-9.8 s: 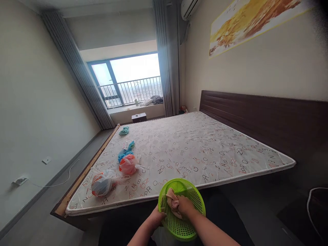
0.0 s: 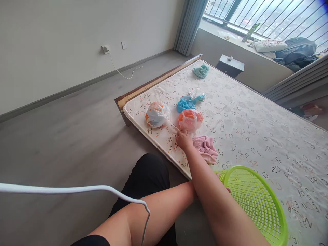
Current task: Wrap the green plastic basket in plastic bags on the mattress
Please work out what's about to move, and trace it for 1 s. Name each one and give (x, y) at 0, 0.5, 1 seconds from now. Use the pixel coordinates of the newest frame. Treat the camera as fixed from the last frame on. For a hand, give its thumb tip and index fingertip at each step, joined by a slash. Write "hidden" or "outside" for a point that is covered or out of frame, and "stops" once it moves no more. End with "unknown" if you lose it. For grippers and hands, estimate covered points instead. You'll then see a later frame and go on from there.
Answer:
white plastic bag with orange print: (157, 115) (168, 122) (264, 174)
right hand: (179, 137)/(178, 134) (181, 125)/(183, 115) outside

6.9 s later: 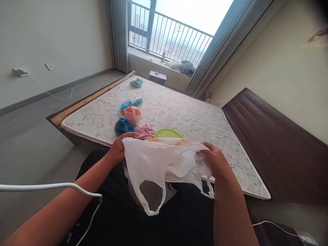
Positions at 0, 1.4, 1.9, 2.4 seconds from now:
white plastic bag with orange print: (165, 161) (170, 139) hidden hidden
left hand: (141, 144)/(138, 133) (163, 129)/(164, 131) unknown
right hand: (197, 151)/(197, 151) (171, 152)/(168, 148) unknown

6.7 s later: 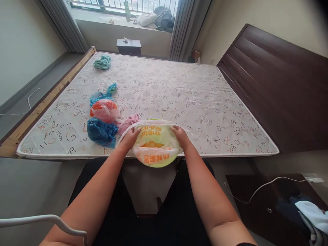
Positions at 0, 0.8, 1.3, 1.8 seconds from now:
right hand: (170, 127)/(167, 128) (171, 125)/(164, 131) (183, 132)/(176, 133) (147, 146)/(147, 137)

